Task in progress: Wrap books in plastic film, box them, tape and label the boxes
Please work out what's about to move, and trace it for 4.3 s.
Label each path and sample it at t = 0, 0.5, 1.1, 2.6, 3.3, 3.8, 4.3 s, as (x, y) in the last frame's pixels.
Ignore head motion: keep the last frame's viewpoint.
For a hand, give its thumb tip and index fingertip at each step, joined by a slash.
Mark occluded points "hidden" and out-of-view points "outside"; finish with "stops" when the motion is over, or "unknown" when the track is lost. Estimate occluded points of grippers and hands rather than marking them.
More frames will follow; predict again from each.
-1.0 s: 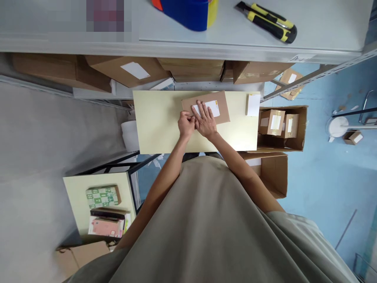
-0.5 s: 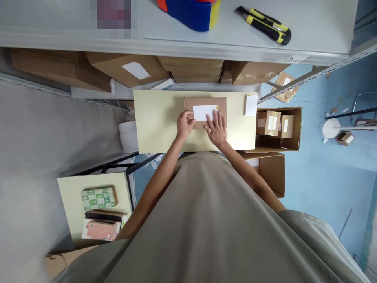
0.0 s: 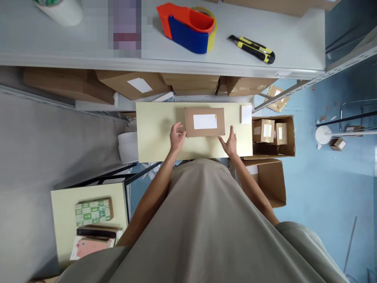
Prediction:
small taped cardboard box with white label: (205, 122) (203, 134) (210, 148) (269, 132) (269, 132) (269, 132) hidden
left hand: (185, 132)/(182, 122) (184, 131)/(183, 129) (193, 145)/(192, 143) (253, 144)/(258, 142) (154, 174)/(157, 171) (114, 168)/(119, 167) (105, 163)/(108, 161)
right hand: (218, 135)/(229, 124) (223, 133)/(224, 129) (233, 152)/(231, 152) (267, 145)/(260, 146) (171, 163)/(176, 160) (123, 157)/(133, 156) (96, 158)/(111, 158)

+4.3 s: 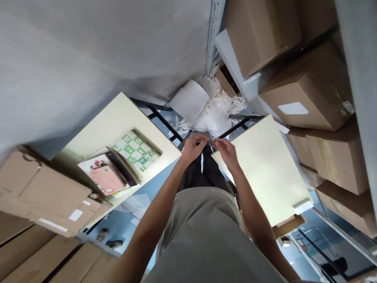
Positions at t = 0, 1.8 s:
left hand: (205, 140)/(208, 140) (134, 177)/(139, 161)
right hand: (214, 140)/(213, 140) (142, 160)/(150, 156)

